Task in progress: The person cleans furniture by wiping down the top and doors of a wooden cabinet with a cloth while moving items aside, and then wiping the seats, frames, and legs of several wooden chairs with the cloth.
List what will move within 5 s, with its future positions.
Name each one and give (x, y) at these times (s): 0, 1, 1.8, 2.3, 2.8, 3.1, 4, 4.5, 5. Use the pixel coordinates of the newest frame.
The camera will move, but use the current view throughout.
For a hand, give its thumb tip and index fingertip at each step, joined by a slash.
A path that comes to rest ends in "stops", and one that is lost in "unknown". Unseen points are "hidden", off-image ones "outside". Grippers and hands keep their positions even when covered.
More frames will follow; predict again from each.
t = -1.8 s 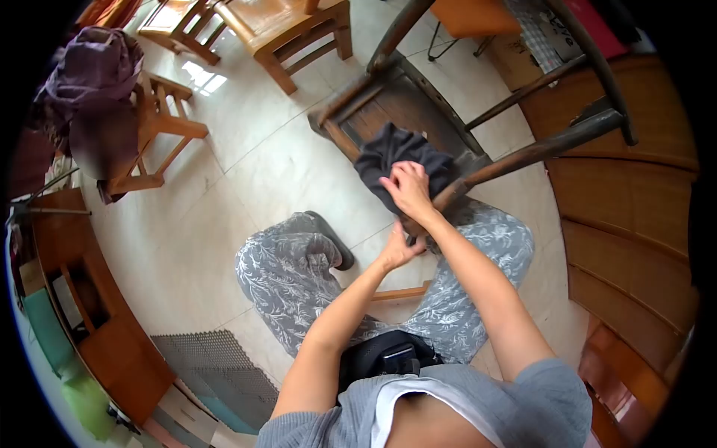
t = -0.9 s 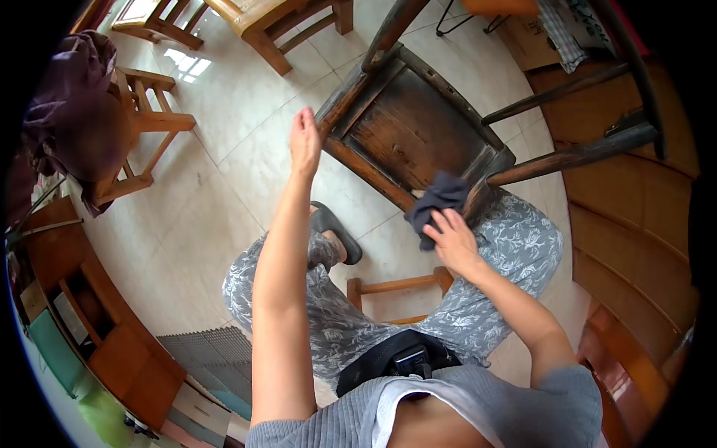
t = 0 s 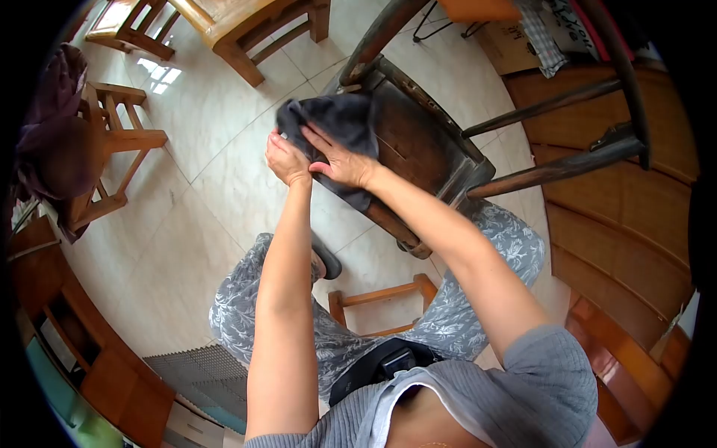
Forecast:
dark gray cloth: (336, 129) (427, 122) (427, 169) (439, 205) (593, 163) (481, 194) (657, 157) outside (639, 224)
dark brown wooden chair: (420, 134) (408, 150) (407, 151) (405, 144) (400, 143) (399, 140) (411, 138) (402, 134) (489, 171)
left hand: (273, 134)/(279, 130) (277, 133)/(287, 127) (288, 149)/(267, 151) (383, 211)/(338, 201) (376, 208)/(344, 204) (377, 208)/(339, 202) (387, 212)/(343, 206) (382, 217)/(343, 209) (415, 199)/(381, 174)
right hand: (313, 173)/(308, 138) (430, 110)/(434, 105) (430, 203)/(435, 193) (450, 219)/(466, 213) (593, 170)/(605, 177) (480, 194)/(504, 191) (648, 158)/(656, 160) unknown

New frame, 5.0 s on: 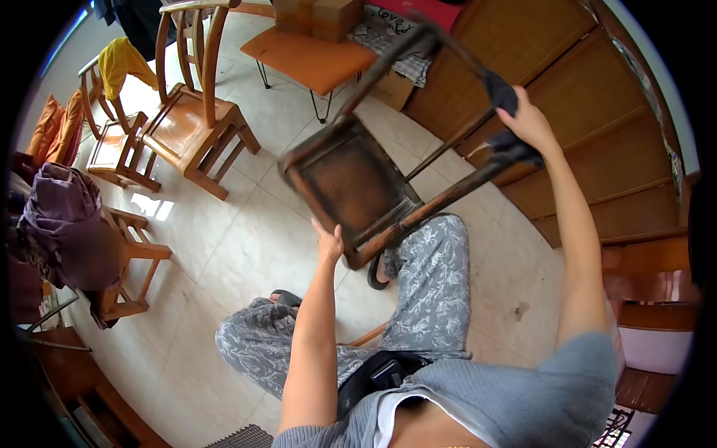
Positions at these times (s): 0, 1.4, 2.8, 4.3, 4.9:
dark gray cloth: (507, 118) (561, 202) (407, 107) (235, 190) (295, 258)
dark brown wooden chair: (370, 179) (439, 138) (438, 160) stops
light orange wooden chair: (193, 123) (192, 121) (288, 198) (275, 210) (290, 207)
left hand: (340, 229)/(311, 223) (223, 100)/(203, 95) (367, 219)/(355, 205) (254, 260)/(246, 256) (255, 271)/(266, 260)
right hand: (500, 110)/(511, 89) (571, 175)/(566, 179) (425, 115)/(420, 71) (207, 218)/(203, 212) (299, 260)/(282, 259)

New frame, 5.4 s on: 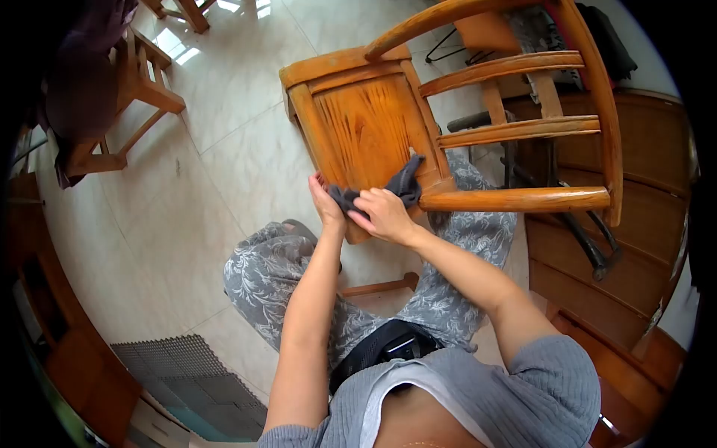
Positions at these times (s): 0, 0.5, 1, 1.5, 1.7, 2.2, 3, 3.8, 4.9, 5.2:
dark gray cloth: (381, 195) (381, 219) (408, 219) (610, 189) (492, 212) (576, 193) (435, 182) (444, 176) (434, 120) (449, 169)
light orange wooden chair: (392, 132) (395, 138) (406, 139) (414, 148) (416, 145) (413, 142) (410, 134) (408, 139) (411, 129) (403, 133)
left hand: (309, 176)/(323, 168) (287, 162)/(294, 159) (334, 175)/(311, 167) (339, 183)/(309, 172) (340, 184)/(311, 173) (340, 185)/(311, 173) (338, 187)/(309, 176) stops
right hand: (360, 201)/(364, 195) (345, 232)/(351, 226) (385, 224)/(382, 219) (602, 181)/(600, 171) (448, 209)/(448, 209) (573, 200)/(577, 188) (441, 173)/(458, 161) (444, 168)/(453, 159) (428, 122)/(424, 119) (441, 180)/(451, 153)

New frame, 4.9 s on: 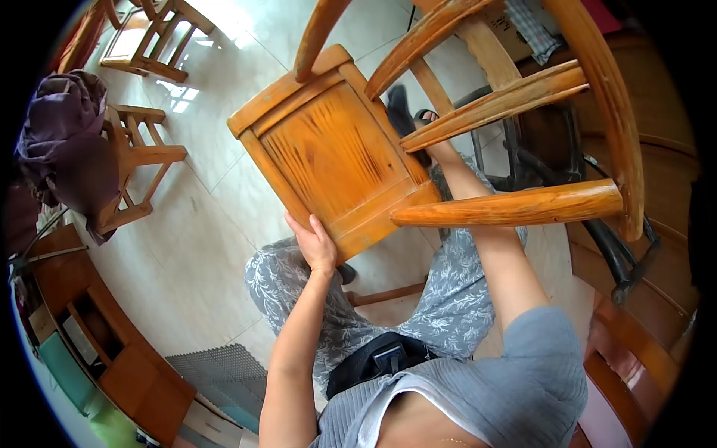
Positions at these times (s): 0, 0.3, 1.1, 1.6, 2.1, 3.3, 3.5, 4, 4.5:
dark gray cloth: (403, 118) (422, 170) (326, 66) (338, 79) (262, 149) (322, 152) (342, 207) (139, 307) (56, 110)
light orange wooden chair: (358, 146) (349, 155) (329, 155) (327, 156) (329, 154) (333, 127) stops
left hand: (311, 215)/(285, 209) (311, 216)/(284, 210) (311, 216)/(286, 210) (313, 217)/(289, 210) (311, 218)/(284, 211) (254, 281)/(240, 269) (255, 283)/(244, 272) (154, 325)/(156, 306) (55, 149)/(62, 137)
right hand: (395, 123)/(395, 118) (415, 184)/(421, 153) (332, 63)/(339, 50) (335, 108)/(333, 98) (246, 167)/(244, 158) (331, 189)/(316, 167) (349, 235)/(335, 226) (112, 302)/(127, 284) (49, 103)/(69, 82)

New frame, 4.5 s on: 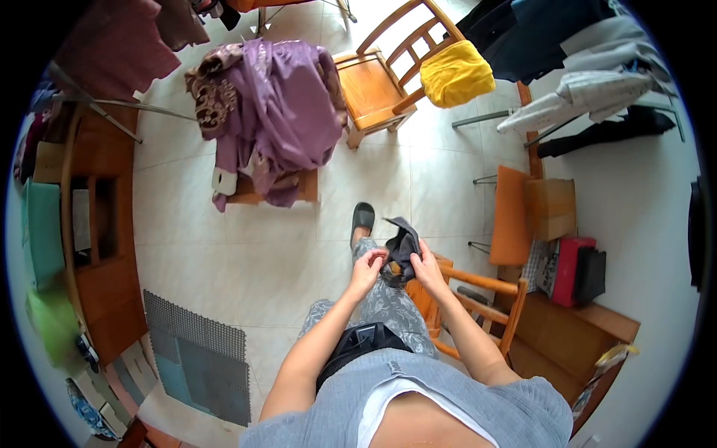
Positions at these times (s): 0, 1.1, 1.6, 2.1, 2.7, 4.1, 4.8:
dark gray cloth: (401, 249) (351, 61) (367, 96) (341, 64) (338, 64) (385, 100) (394, 94)
yellow towel: (456, 74) (460, 58) (448, 45) (452, 48) (446, 46) stops
left hand: (379, 257)/(383, 253) (362, 59)/(362, 59) (381, 105)/(372, 95) (328, 56)/(322, 54) (355, 80)/(353, 71) (390, 101)/(387, 100) (401, 99)/(403, 98)
right hand: (411, 253)/(413, 239) (482, 49)/(476, 40) (458, 41)/(471, 35) (461, 46)/(474, 37) stops

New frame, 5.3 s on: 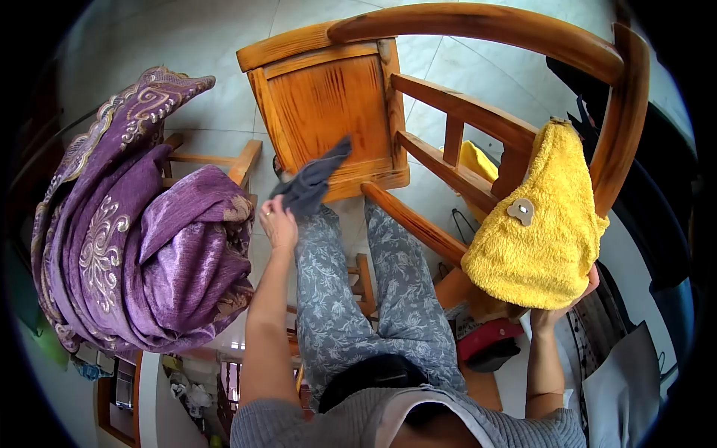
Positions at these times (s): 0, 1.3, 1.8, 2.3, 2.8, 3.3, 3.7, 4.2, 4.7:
dark gray cloth: (310, 183) (575, 230) (597, 229) (403, 208) (420, 253) (320, 340) (277, 364) (275, 372) (251, 385)
yellow towel: (540, 227) (531, 286) (520, 286) (570, 270) (501, 264) (490, 278) stops
purple embroidered curtain: (140, 235) (140, 235) (140, 235) (140, 235) (140, 235) (140, 235) (146, 238) (144, 302) (132, 316)
left hand: (289, 206)/(284, 189) (575, 276)/(592, 269) (594, 252)/(609, 244) (403, 229)/(396, 209) (406, 237)/(410, 232) (317, 351)/(316, 332) (274, 368)/(274, 357) (268, 376)/(267, 366) (247, 392)/(245, 382)
right hand: (548, 283)/(583, 258) (564, 321)/(559, 298) (554, 320)/(548, 297) (567, 323)/(569, 300) (539, 322)/(578, 297) (307, 373)/(296, 338) (175, 315)/(185, 274) (153, 409)/(157, 371) outside/(117, 431)

